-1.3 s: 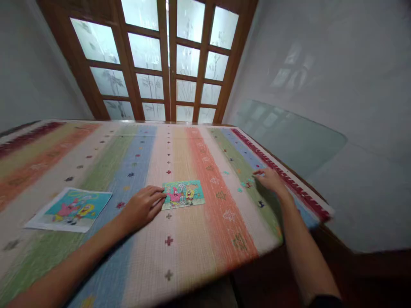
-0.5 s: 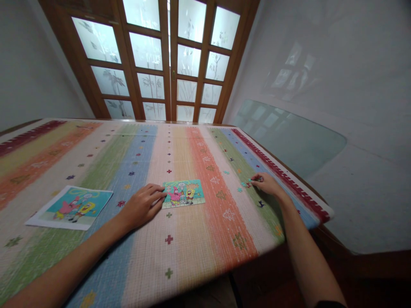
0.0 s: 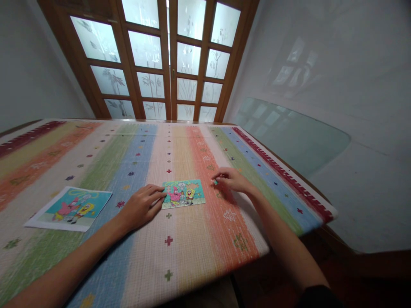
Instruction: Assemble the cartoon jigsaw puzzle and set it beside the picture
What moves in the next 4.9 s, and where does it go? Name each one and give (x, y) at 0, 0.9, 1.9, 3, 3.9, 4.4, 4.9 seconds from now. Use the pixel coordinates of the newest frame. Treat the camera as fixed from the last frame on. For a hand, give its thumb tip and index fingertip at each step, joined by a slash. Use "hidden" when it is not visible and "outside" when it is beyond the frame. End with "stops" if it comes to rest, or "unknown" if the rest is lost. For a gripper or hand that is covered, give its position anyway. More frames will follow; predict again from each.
small turquoise puzzle piece: (215, 182) (195, 184) (192, 185) hidden hidden hidden hidden
small turquoise puzzle piece: (227, 172) (227, 172) (227, 172) (223, 174) (194, 190) (186, 189) (185, 194)
right hand: (216, 180)/(212, 181) (193, 186)/(192, 188) (189, 187)/(188, 189) (224, 175)/(225, 176) (192, 191)/(190, 190) (187, 191)/(185, 192) (184, 198)/(184, 197)

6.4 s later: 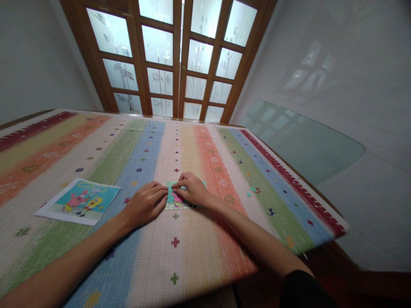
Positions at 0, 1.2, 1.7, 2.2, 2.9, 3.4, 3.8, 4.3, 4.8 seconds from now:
small turquoise puzzle piece: (249, 195) (249, 195) (249, 195) (251, 195) (230, 189) (197, 185) (191, 185) stops
left hand: (168, 197)/(172, 197) (166, 194)/(167, 186) (173, 199)/(173, 183) stops
right hand: (173, 191)/(170, 190) (211, 177)/(204, 173) (255, 181)/(248, 183) (251, 197)/(246, 195) (231, 190)/(230, 189) (197, 186)/(194, 187) (192, 188)/(189, 188) stops

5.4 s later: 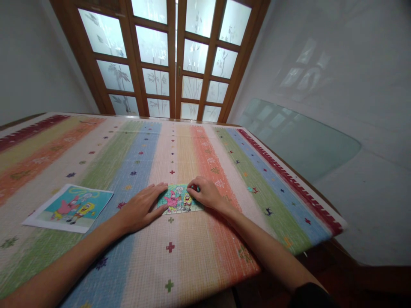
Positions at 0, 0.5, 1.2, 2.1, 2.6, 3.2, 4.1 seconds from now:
small turquoise puzzle piece: (250, 189) (250, 189) (250, 189) (211, 185) (199, 186) stops
left hand: (166, 206)/(170, 189) (167, 209)/(171, 188) (166, 215)/(172, 188) stops
right hand: (188, 190)/(187, 191) (231, 176)/(228, 176) (253, 191)/(247, 188) (209, 183)/(211, 185) (199, 186)/(197, 186) (201, 185)/(201, 185) (199, 186)/(203, 189)

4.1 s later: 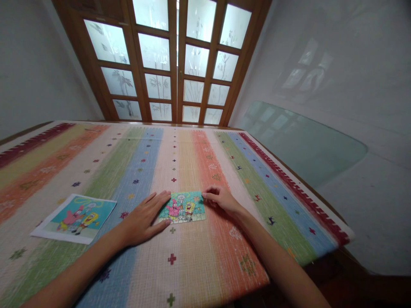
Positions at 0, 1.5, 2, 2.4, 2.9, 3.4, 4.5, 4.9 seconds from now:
right hand: (200, 195)/(204, 197) (200, 200)/(199, 201) (199, 200)/(198, 201) (199, 199)/(197, 200) (200, 198)/(197, 199) (196, 200)/(196, 201) (194, 205)/(191, 196) (187, 216)/(182, 198)

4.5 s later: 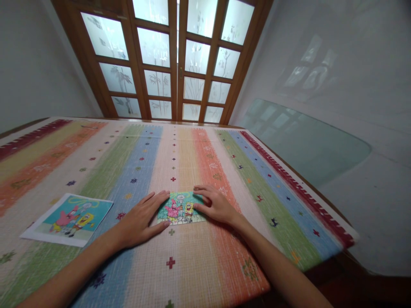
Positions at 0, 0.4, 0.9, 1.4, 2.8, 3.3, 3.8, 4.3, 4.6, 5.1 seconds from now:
left hand: (167, 223)/(172, 195) (168, 222)/(171, 193) (174, 216)/(176, 192) (164, 220)/(167, 189) (175, 218)/(184, 210) (168, 213)/(177, 200) (167, 216)/(175, 204) (162, 219)/(169, 204) (165, 217)/(171, 200) (161, 218)/(166, 196)
right hand: (194, 206)/(191, 196) (187, 217)/(182, 198) (185, 215)/(178, 200) (201, 219)/(195, 192) (189, 216)/(179, 207) (191, 217)/(183, 199) (196, 220)/(187, 202) (203, 219)/(195, 197) (201, 219)/(193, 197) (203, 223)/(196, 193)

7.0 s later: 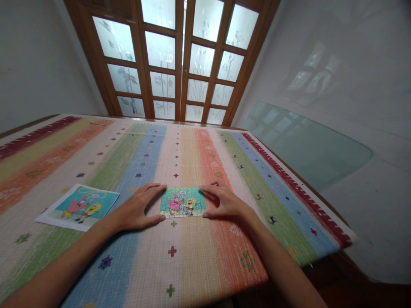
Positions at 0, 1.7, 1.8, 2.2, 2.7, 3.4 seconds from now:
printed cartoon reference picture: (80, 207) (80, 207) (81, 209) (82, 213) (153, 174) (186, 168)
right hand: (205, 217)/(197, 190) (207, 188)/(201, 185) (208, 186)/(204, 184) (209, 186)/(205, 184) (196, 180)/(194, 180) (200, 170)/(198, 175)

